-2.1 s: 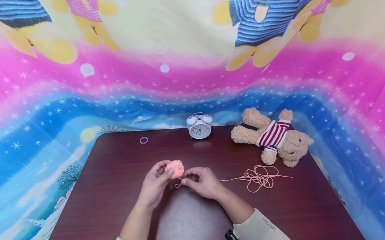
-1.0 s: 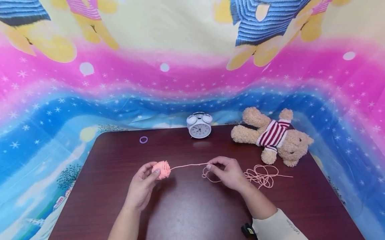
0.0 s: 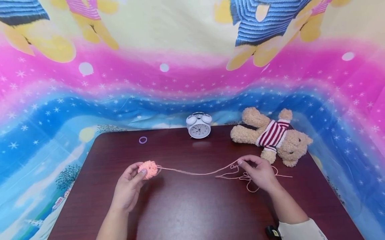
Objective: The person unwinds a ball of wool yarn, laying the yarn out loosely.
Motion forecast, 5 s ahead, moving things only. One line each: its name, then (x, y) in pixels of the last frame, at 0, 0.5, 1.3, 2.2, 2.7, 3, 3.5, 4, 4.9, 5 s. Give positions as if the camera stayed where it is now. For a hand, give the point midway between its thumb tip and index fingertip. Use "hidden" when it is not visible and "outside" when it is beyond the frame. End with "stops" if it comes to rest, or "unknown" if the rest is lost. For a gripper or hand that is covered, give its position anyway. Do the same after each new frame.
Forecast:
peach-pink ball of yarn: (149, 170) (140, 172) (124, 175) (107, 177) (113, 176) (118, 175) (124, 172) (131, 170) (149, 169) (152, 169)
left hand: (143, 167) (135, 169) (119, 171) (101, 173) (107, 173) (111, 171) (118, 169) (126, 166) (144, 165) (146, 166)
right hand: (236, 161) (254, 161) (283, 161) (301, 165) (286, 167) (275, 166) (263, 165) (257, 162) (219, 165) (215, 166)

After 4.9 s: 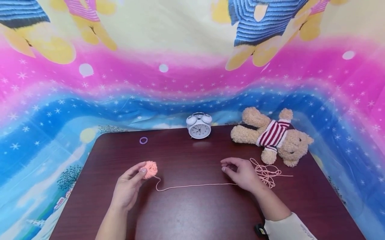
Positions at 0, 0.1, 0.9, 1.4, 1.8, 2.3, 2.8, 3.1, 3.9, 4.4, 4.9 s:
peach-pink ball of yarn: (149, 169) (152, 169) (175, 169) (183, 168) (181, 167) (177, 168) (172, 169) (168, 169) (158, 170) (151, 171) (141, 172)
left hand: (144, 166) (146, 166) (171, 167) (178, 166) (177, 166) (172, 167) (167, 168) (164, 168) (154, 168) (146, 169) (137, 170)
right hand: (219, 165) (215, 166) (187, 176) (182, 181) (185, 178) (190, 176) (200, 171) (206, 170) (226, 167) (240, 166) (253, 163)

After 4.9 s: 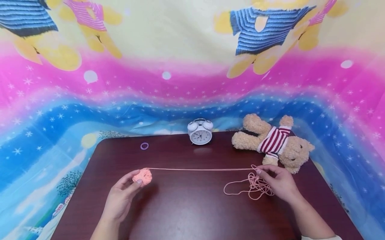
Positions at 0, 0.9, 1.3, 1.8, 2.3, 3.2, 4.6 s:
peach-pink ball of yarn: (143, 177) (128, 178) (125, 180) (123, 181) (116, 179) (118, 178) (133, 176)
left hand: (139, 175) (125, 176) (121, 177) (117, 177) (110, 175) (111, 175) (127, 172)
right hand: (254, 169) (279, 166) (284, 166) (287, 165) (289, 165) (278, 171) (247, 169)

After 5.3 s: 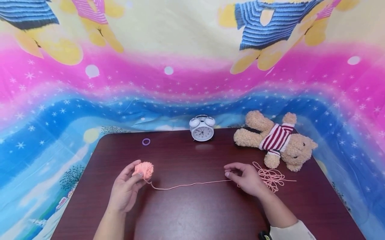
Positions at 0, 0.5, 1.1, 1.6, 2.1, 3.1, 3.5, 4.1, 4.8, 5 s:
peach-pink ball of yarn: (144, 171) (155, 169) (165, 170) (164, 170) (160, 169) (150, 170) (147, 171) (143, 170) (134, 170) (132, 171)
left hand: (140, 166) (150, 165) (161, 167) (161, 167) (157, 166) (146, 167) (142, 167) (138, 167) (129, 167) (127, 168)
right hand: (222, 172) (196, 177) (171, 183) (171, 187) (179, 190) (212, 175) (227, 170) (247, 171) (265, 170) (270, 170)

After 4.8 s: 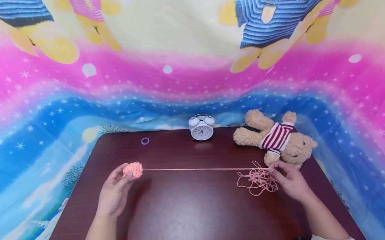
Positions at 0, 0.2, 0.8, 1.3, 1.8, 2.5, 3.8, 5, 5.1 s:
peach-pink ball of yarn: (133, 171) (131, 171) (123, 172) (124, 172) (128, 172) (134, 171) (151, 169) (176, 172) (177, 172)
left hand: (128, 168) (125, 168) (117, 169) (118, 170) (122, 170) (128, 169) (147, 169) (171, 171) (172, 171)
right hand: (266, 170) (270, 170) (275, 171) (277, 171) (277, 172) (266, 167) (220, 169) (180, 184) (179, 185)

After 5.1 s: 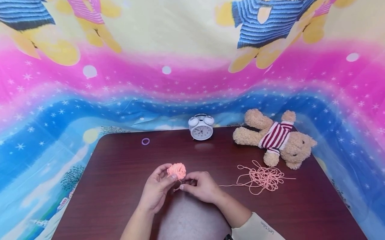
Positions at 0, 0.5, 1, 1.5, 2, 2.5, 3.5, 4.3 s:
peach-pink ball of yarn: (177, 171) (174, 171) (170, 173) (162, 172) (158, 171) (157, 174) (154, 183) (146, 180)
left hand: (172, 171) (169, 170) (164, 171) (156, 171) (151, 171) (148, 171) (147, 170) (141, 170)
right hand: (178, 184) (180, 184) (192, 179) (204, 177) (214, 176) (223, 172) (233, 165) (260, 160)

